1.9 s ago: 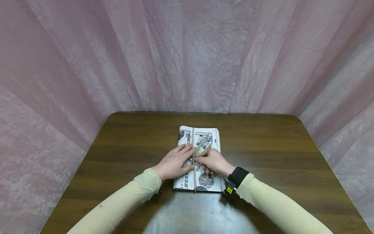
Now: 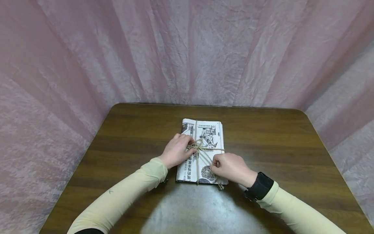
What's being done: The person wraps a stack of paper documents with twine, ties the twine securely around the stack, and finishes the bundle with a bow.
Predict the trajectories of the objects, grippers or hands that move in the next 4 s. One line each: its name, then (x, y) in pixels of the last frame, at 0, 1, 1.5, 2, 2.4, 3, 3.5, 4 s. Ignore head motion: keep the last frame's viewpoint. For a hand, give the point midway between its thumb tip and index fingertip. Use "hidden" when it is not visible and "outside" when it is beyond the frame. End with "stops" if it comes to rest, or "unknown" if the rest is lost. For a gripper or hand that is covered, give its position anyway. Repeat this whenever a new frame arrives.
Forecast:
left hand: (193, 147) (176, 151) (176, 153) (174, 156) (172, 157) (170, 159) (177, 136) unknown
right hand: (212, 167) (204, 142) (198, 139) (207, 136) (213, 134) (216, 132) (213, 126) unknown

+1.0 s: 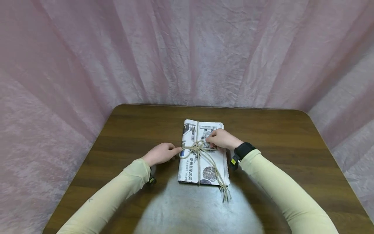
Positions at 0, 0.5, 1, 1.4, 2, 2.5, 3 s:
left hand: (177, 152) (177, 153) (175, 157) (174, 158) (171, 160) (178, 137) unknown
right hand: (206, 143) (199, 140) (208, 137) (214, 134) (217, 133) (214, 127) unknown

